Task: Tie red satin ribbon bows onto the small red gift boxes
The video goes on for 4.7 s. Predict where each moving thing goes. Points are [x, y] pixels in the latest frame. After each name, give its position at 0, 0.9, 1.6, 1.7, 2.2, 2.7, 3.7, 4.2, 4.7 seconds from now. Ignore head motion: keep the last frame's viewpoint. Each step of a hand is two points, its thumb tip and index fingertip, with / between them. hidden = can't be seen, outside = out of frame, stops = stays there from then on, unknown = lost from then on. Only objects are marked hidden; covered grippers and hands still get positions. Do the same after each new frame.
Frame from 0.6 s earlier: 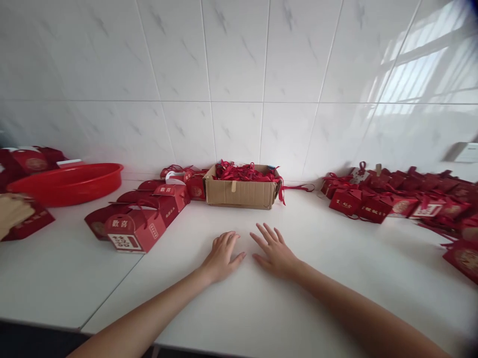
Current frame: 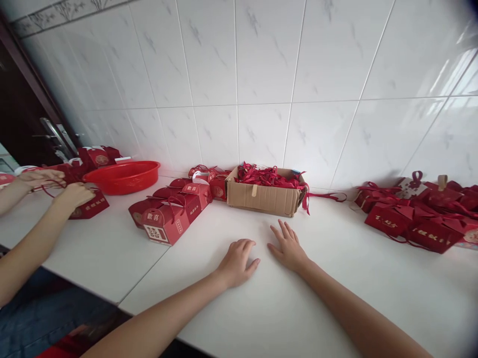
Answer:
red gift box with white double-happiness label: [164, 223] [164, 223] [164, 223] [163, 223] [198, 222] [214, 195] [211, 194] stops
red gift box with gold rope handle: [140, 213] [140, 213] [140, 213] [140, 213] [140, 213] [140, 213] [150, 214] [165, 223] [182, 234]
red gift box with red cord and gold lettering: [90, 204] [90, 204] [90, 204] [90, 204] [90, 204] [90, 204] [117, 237] [130, 248] [147, 261]
left hand: [258, 260]/[258, 247] [255, 272]/[260, 260] [172, 233]/[172, 214] [161, 227]/[161, 212] [197, 227]/[198, 216] [221, 198]/[216, 186] [152, 211]/[140, 208] unknown
right hand: [269, 244]/[271, 227] [270, 237]/[280, 227] [272, 238]/[281, 231] stops

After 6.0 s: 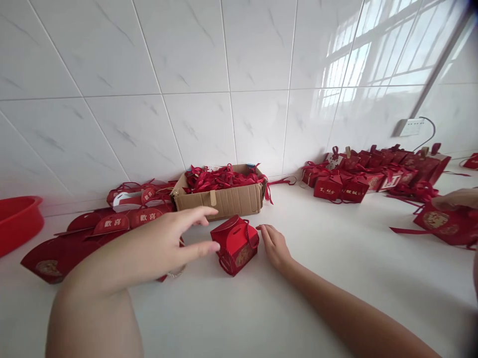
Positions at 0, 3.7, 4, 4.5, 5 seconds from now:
red gift box with red cord and gold lettering: [236, 246] [236, 246] [236, 246] [236, 246] [251, 258]
red satin ribbon: hidden [257, 256] [267, 274] [283, 231] [297, 237]
left hand: [211, 243]/[214, 213] [201, 244]/[206, 268] [246, 267]/[238, 304] [239, 223]/[236, 247] [256, 237]/[260, 226]
right hand: [263, 226]/[253, 230] [262, 210]/[245, 200] [229, 265]/[222, 267] [277, 234]/[288, 241] [274, 227]/[277, 227]

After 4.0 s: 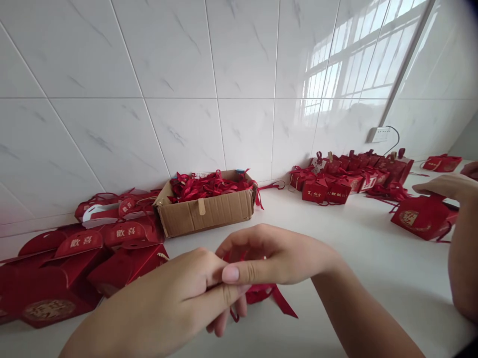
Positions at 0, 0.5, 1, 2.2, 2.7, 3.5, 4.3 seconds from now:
red gift box with red cord and gold lettering: [252, 290] [252, 290] [247, 269] [245, 272] [245, 272] [249, 270] [244, 270]
red satin ribbon: [265, 288] [278, 239] [291, 243] [289, 238] [288, 247] [273, 253] [265, 239]
left hand: [241, 283]/[234, 326] [232, 233]/[229, 259] [251, 246]/[253, 234] [247, 259]/[248, 251] [247, 244]/[244, 254] [231, 219]/[225, 232] [235, 261]/[220, 264]
right hand: [224, 284]/[216, 285] [273, 242]/[285, 249] [268, 234]/[271, 234] [271, 231]/[281, 237] [270, 244]/[277, 249] [239, 232]/[237, 239] [323, 168]/[317, 183]

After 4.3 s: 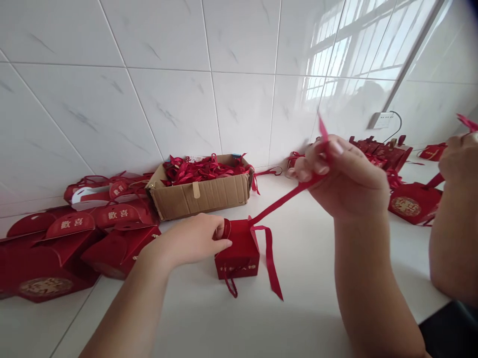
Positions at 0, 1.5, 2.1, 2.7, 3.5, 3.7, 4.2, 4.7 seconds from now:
red satin ribbon: [258, 219] [239, 227] [239, 229] [235, 227] [230, 226] [229, 226] [228, 214] [229, 206]
left hand: [229, 242]/[213, 245] [180, 225]/[179, 226] [224, 236]/[216, 243] [184, 234]/[171, 242] [202, 183]/[211, 197] [197, 179]/[207, 194] [170, 158]/[196, 175] [210, 185]/[210, 169]
right hand: [324, 143]/[316, 160] [246, 213]/[245, 215] [258, 241]/[264, 235] [266, 225]/[287, 227] [269, 166]/[263, 181] [272, 163]/[272, 182] [287, 146]/[252, 165] [265, 167]/[245, 160]

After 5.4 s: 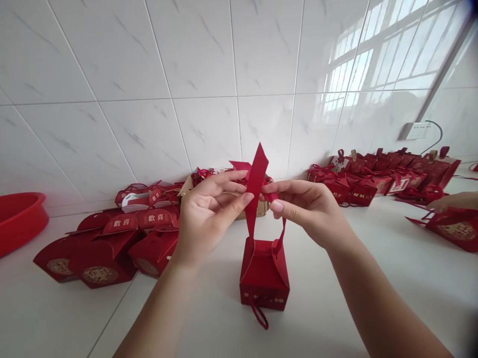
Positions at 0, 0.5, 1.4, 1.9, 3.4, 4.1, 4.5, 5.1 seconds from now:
red gift box with red cord and gold lettering: [264, 275] [264, 275] [264, 275] [264, 275] [268, 278] [268, 276] [268, 281] [275, 290]
red satin ribbon: [258, 197] [255, 197] [264, 213] [268, 207] [265, 256] [273, 260] [271, 264] [283, 251]
left hand: [253, 195]/[245, 176] [256, 197]/[253, 186] [255, 199]/[255, 194] [247, 205]/[246, 183] [256, 258]/[249, 245] [261, 256]/[243, 264] [261, 267]/[236, 264] [276, 264]/[266, 251]
right hand: [269, 207]/[264, 193] [263, 215]/[261, 205] [283, 205]/[262, 213] [301, 209]/[292, 210] [270, 270]/[264, 244] [285, 248]/[307, 264] [289, 270]/[305, 276] [300, 254]/[282, 248]

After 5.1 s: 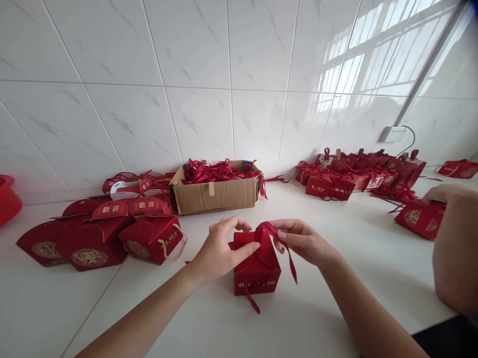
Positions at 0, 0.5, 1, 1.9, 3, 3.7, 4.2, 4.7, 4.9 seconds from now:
red gift box with red cord and gold lettering: [255, 264] [256, 265] [255, 267] [256, 269] [255, 275] [248, 275] [256, 282] stops
red satin ribbon: [265, 232] [257, 234] [252, 236] [251, 231] [250, 239] [258, 249] [261, 260] [256, 265] [253, 264]
left hand: [258, 243]/[250, 233] [243, 235]/[247, 226] [236, 242]/[231, 248] [249, 234]/[245, 241] [246, 238]/[251, 234] [251, 248]/[254, 253] [253, 254]/[254, 260] [245, 256]/[254, 262] [245, 256]/[248, 262]
right hand: [278, 234]/[264, 230] [257, 232]/[257, 240] [255, 234]/[257, 244] [254, 234]/[253, 246] [254, 238]/[253, 252] [261, 249]/[259, 263] [265, 258]/[262, 238] [273, 255]/[253, 262] [273, 261]/[253, 273]

